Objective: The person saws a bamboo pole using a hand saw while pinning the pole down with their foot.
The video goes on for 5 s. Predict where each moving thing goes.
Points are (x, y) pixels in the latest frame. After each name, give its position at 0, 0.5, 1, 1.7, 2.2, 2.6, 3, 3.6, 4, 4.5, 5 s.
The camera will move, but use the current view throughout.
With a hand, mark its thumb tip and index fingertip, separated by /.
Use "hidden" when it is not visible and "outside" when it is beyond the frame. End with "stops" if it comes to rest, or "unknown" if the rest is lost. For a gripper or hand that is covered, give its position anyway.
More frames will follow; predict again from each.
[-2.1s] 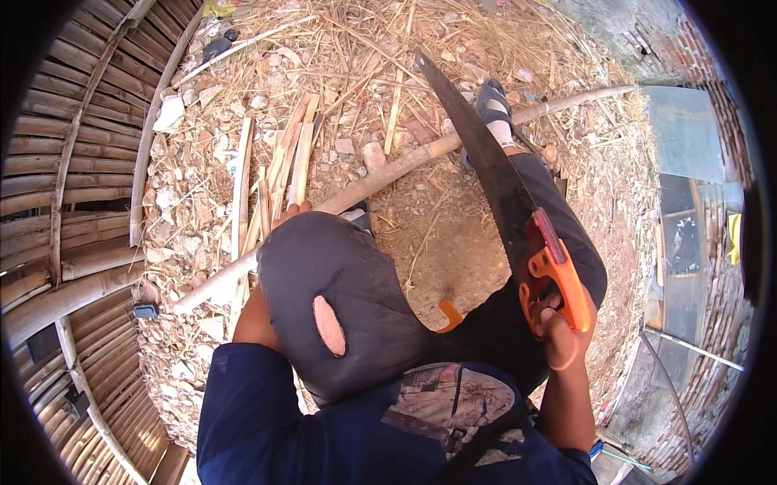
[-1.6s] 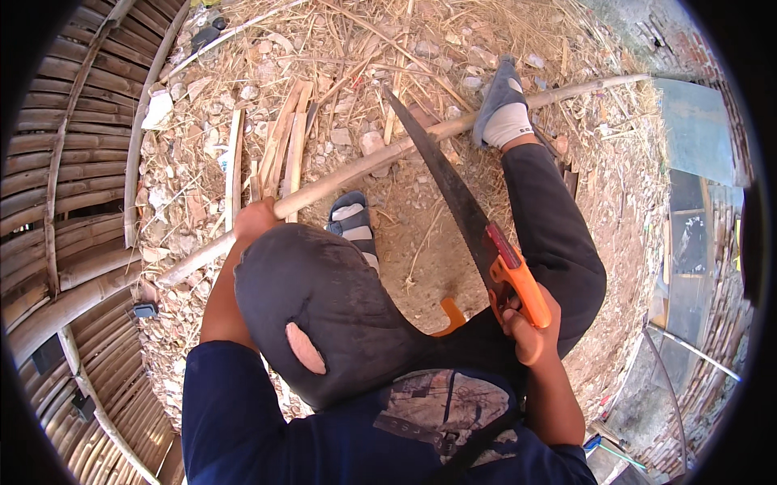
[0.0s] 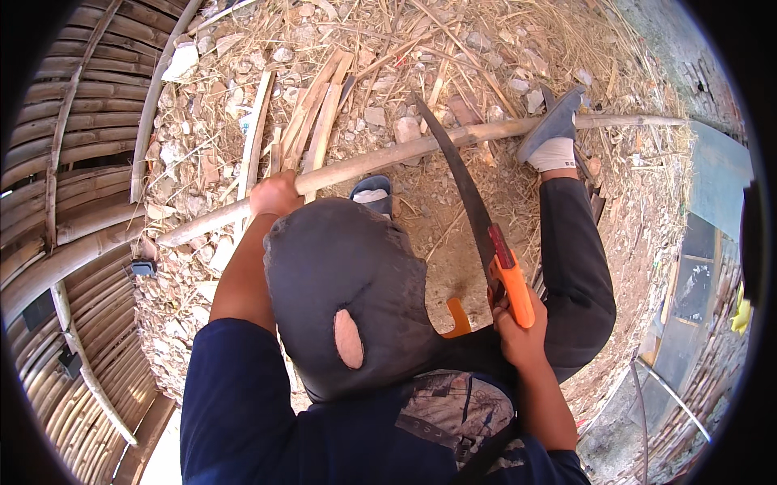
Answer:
hand saw with orange handle: (481, 221) (538, 190) (529, 241) (498, 243) (478, 230) (471, 217) (475, 206) (534, 186) (517, 211) (493, 232) (488, 225)
long bamboo pole: (407, 150) (411, 144) (420, 144) (422, 146) (419, 144) (419, 148) (415, 144) (416, 150) (427, 146) stops
left hand: (295, 193)/(289, 184) (290, 188)/(290, 175) (294, 187)/(300, 174) (310, 186)/(309, 171) (306, 181)/(310, 169) (307, 184)/(310, 170) (308, 186)/(311, 170) (315, 188)/(311, 171) (322, 187)/(323, 169) (327, 182)/(322, 168) (332, 180)/(323, 159)
right hand: (504, 309)/(507, 304) (567, 319)/(573, 306) (547, 362)/(554, 352) (520, 343)/(526, 336) (505, 326)/(503, 321) (492, 308)/(490, 297) (489, 294)/(489, 290) (554, 293)/(558, 284) (535, 312)/(540, 304) (510, 328)/(513, 321) (504, 324)/(508, 319)

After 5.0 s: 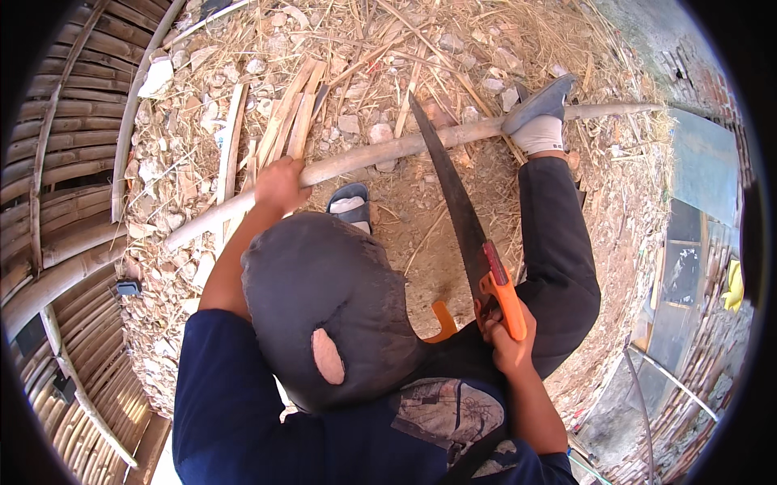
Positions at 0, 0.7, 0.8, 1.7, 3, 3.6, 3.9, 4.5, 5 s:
hand saw with orange handle: (467, 224) (488, 216) (498, 216) (480, 241) (594, 131) (499, 232) (481, 232) (483, 248) (545, 203)
left hand: (309, 190)/(298, 169) (300, 183)/(299, 171) (299, 182)/(297, 169) (297, 179)/(296, 166) (297, 185)/(293, 172) (303, 203)/(303, 188) (305, 202)/(300, 184) (305, 200)/(304, 183) (312, 191)/(302, 171)
right hand: (491, 322)/(494, 317) (509, 329)/(515, 324) (515, 336)/(522, 328) (498, 323)/(495, 313) (626, 271)/(630, 257) (532, 337)/(537, 330) (517, 337)/(522, 330) (504, 355)/(511, 349) (578, 373)/(584, 361)

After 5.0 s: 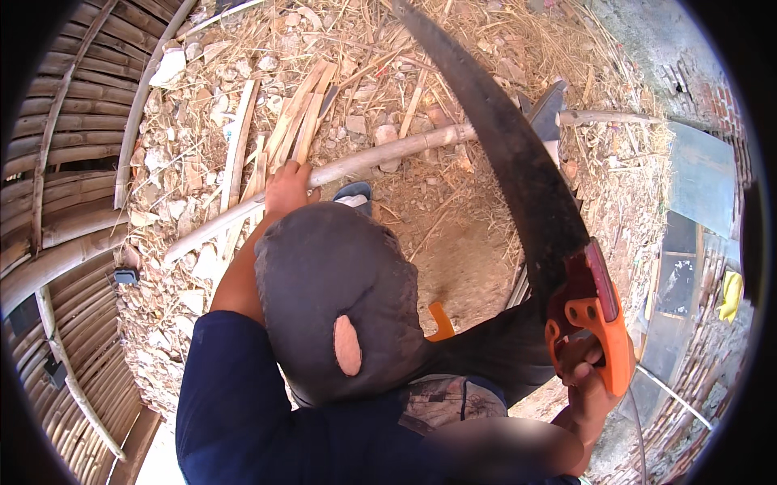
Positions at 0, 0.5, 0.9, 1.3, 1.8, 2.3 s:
hand saw with orange handle: (543, 204) (460, 184) (464, 191) (470, 203) (466, 204) (486, 192)
left hand: (317, 189)/(309, 169) (312, 182)/(301, 170) (308, 183)/(299, 172) (308, 183)/(299, 172) (308, 182)/(301, 171) (300, 188)/(286, 159)
right hand: (574, 363)/(580, 354) (481, 260)/(484, 256) (489, 273)/(493, 267) (500, 292)/(501, 285) (487, 289)/(490, 282) (502, 263)/(503, 257)

